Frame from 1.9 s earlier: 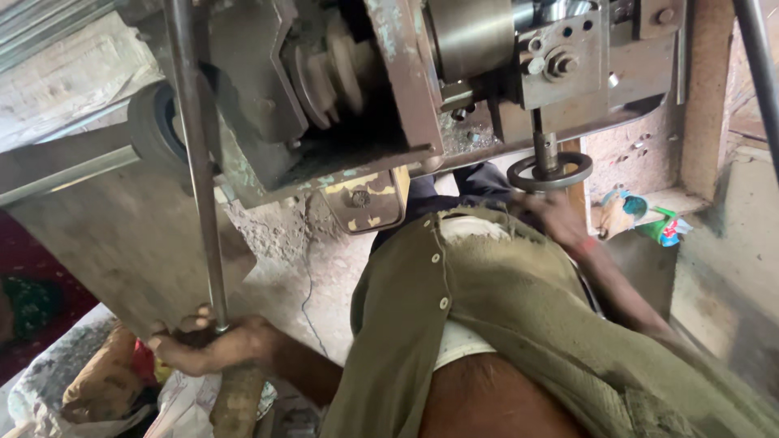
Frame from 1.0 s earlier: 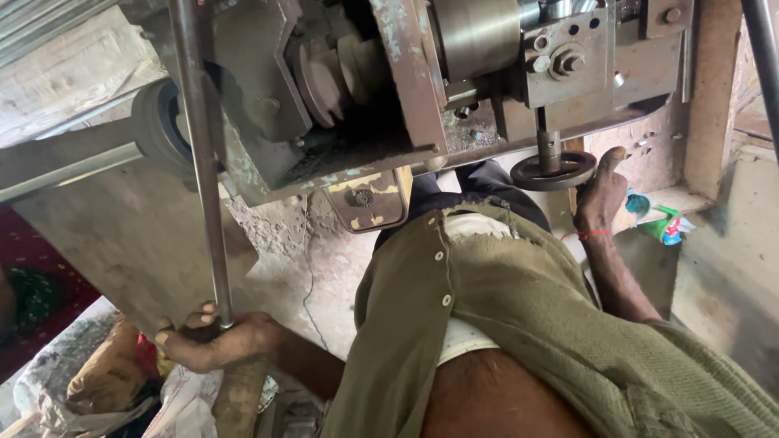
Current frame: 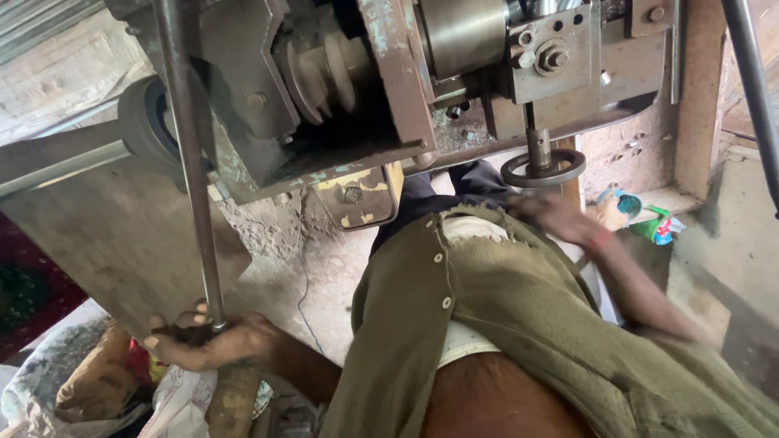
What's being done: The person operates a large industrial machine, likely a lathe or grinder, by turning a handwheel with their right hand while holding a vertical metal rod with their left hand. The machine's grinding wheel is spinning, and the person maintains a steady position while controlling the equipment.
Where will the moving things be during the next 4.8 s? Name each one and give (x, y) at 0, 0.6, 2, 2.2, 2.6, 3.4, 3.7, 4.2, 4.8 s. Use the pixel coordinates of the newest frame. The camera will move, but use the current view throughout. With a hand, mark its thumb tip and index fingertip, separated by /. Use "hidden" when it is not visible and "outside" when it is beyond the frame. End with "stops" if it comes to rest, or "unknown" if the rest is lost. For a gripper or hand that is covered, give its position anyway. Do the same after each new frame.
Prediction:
long steel lever with red thread: (191, 158) (215, 167) (197, 165) (195, 167) (195, 163) (188, 163) (180, 161) (208, 163) (190, 158)
left hand: (155, 343)/(157, 319) (219, 321)/(184, 347) (193, 318)/(162, 346) (200, 318)/(163, 348) (194, 314)/(161, 343) (188, 323)/(164, 333) (141, 338)/(159, 315) (238, 328)/(204, 333) (171, 335)/(175, 312)
right hand: (527, 214)/(517, 203) (518, 178)/(521, 171) (611, 156)/(569, 159) (614, 152)/(573, 187) (620, 149)/(583, 186) (526, 189)/(522, 182) (560, 186)/(551, 193) (535, 178)/(527, 172) (518, 180)/(515, 172)

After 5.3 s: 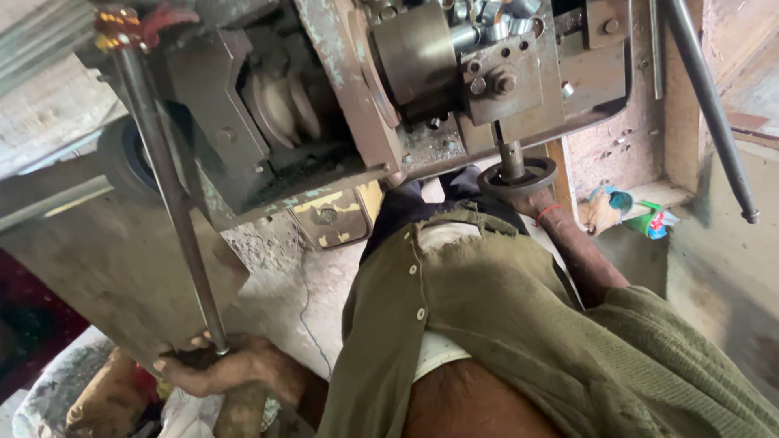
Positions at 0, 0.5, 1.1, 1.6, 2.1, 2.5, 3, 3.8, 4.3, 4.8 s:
left hand: (155, 367)/(164, 342) (149, 369)/(148, 337) (147, 369)/(142, 353) (142, 374)/(161, 351) (146, 372)/(149, 345) (136, 370)/(158, 348) (149, 371)/(163, 348) (151, 370)/(164, 346) (146, 370)/(157, 347) (144, 373)/(160, 351)
right hand: (494, 191)/(495, 182) (491, 189)/(495, 180) (471, 196)/(475, 193) (556, 191)/(545, 189) (548, 177)/(528, 195) (570, 171)/(539, 189) (583, 172)/(551, 202) (593, 165)/(560, 198) (593, 161)/(560, 196) (594, 154)/(560, 192)

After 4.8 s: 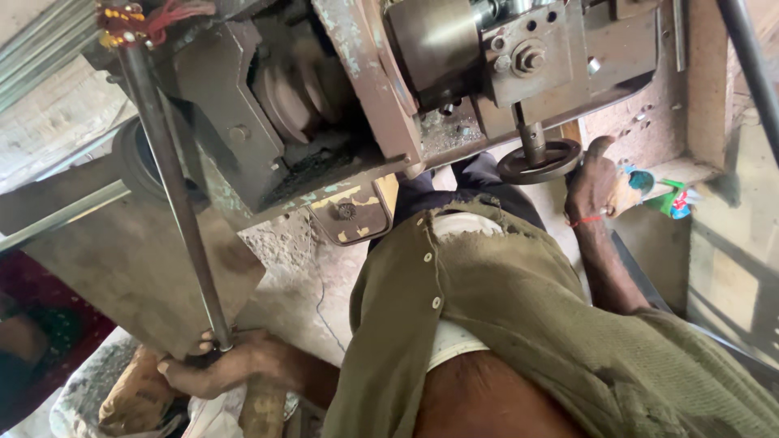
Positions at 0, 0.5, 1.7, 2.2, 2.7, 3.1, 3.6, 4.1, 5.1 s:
round metal handwheel: (539, 161) (553, 190) (520, 159) (508, 179) stops
long steel lever with red thread: (178, 195) (229, 153) (250, 181) (209, 205) (192, 211) (205, 212) (214, 199) (214, 188) (242, 197)
steel feed lever with round hub: (752, 67) (752, 67) (752, 67) (752, 67) outside outside outside outside outside
left hand: (161, 366)/(176, 345) (169, 322)/(174, 294) (305, 302)/(302, 288) (204, 339)/(223, 296) (202, 323)/(215, 303) (229, 329)/(240, 314) (237, 315)/(252, 303) (243, 302)/(258, 289) (252, 291)/(264, 277)
right hand: (610, 137)/(574, 177) (576, 192)/(568, 186) (511, 174)/(504, 168) (597, 132)/(611, 137) (759, 12)/(774, 41) (625, 42)/(645, 44) outside outside (445, 105)/(456, 8)

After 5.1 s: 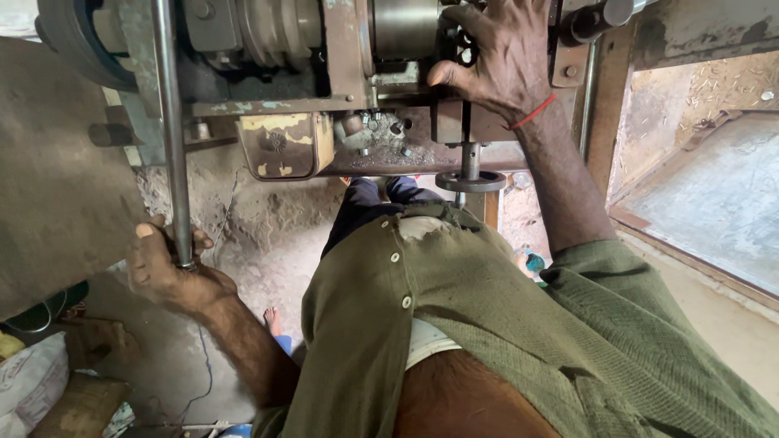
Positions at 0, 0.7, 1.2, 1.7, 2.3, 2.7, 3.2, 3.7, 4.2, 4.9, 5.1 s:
long steel lever with red thread: (172, 116) (171, 118) (169, 119) (171, 121) (131, 83) (139, 88) (152, 109) (158, 112) (161, 117) stops
bunch of shiny cut metal rings: (484, 19) (484, 19) (484, 19) (484, 19) (484, 19) (484, 19) (484, 19) (484, 19) (476, 12) (460, 6) (456, 5)
left hand: (141, 231)/(162, 222) (140, 231)/(162, 221) (140, 232)/(161, 223) (139, 234)/(162, 227) (126, 244)/(152, 239) (128, 245)/(153, 236) (134, 245)/(156, 240) (135, 243)/(157, 237) (138, 239)/(161, 234) stops
right hand: (431, 90)/(456, 18) (431, 86)/(457, 18) (429, 85)/(460, 18) (551, 35)/outside (530, 127)/(569, 97) (499, 94)/(537, 32) (512, 64)/(536, 29) (503, 50)/(531, 3) (521, 48)/(529, 15) (485, 22)/(486, 7) (483, 17)/(481, 1)

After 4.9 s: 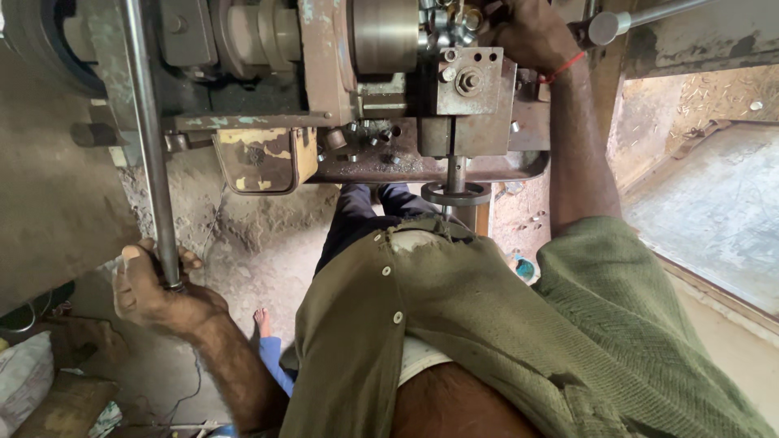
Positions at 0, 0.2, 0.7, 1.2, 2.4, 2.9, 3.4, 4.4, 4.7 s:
long steel lever with red thread: (151, 131) (152, 132) (153, 128) (152, 127) (167, 142) (172, 159) (150, 155) (128, 119) (128, 120)
bunch of shiny cut metal rings: (455, 19) (451, 19) (444, 14) (441, 8) hidden hidden hidden hidden hidden
left hand: (129, 253)/(153, 247) (133, 252)/(156, 247) (131, 252)/(155, 243) (132, 254)/(155, 247) (140, 258)/(161, 250) (146, 265)/(170, 258) (132, 276)/(157, 265) (130, 271)/(161, 274) (129, 270)/(154, 274)
right hand: (480, 33)/(481, 18) (478, 28)/(477, 13) (477, 27)/(475, 13) (469, 25)/(464, 8) unknown

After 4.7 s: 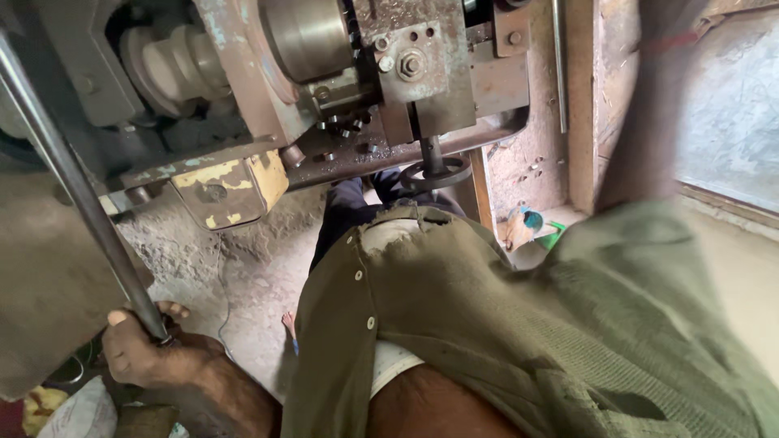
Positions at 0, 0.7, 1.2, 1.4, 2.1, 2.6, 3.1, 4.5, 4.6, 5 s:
long steel lever with red thread: (71, 176) (91, 173) (101, 176) (109, 195) (103, 194) (95, 188) (89, 149) (135, 170) stops
steel feed lever with round hub: hidden outside (581, 61) (576, 85) (576, 98) (570, 87) (631, 83) (576, 78) stops
left hand: (115, 319)/(142, 317) (146, 301)/(157, 300) (162, 278)/(156, 253) (167, 282)/(153, 253) (165, 274)/(150, 248) (158, 275)/(141, 251) (153, 281)/(146, 257) (179, 267)/(176, 252) (180, 270)/(177, 254) (178, 276)/(176, 261)
right hand: (621, 4)/outside (583, 36)/(600, 42) (586, 87)/(599, 100) (574, 87)/(584, 100) (557, 94)/(567, 116) (557, 76)/(566, 108) (640, 89)/(638, 101) (479, 88)/(471, 85) (483, 88)/(474, 83) (478, 96)/(469, 83)

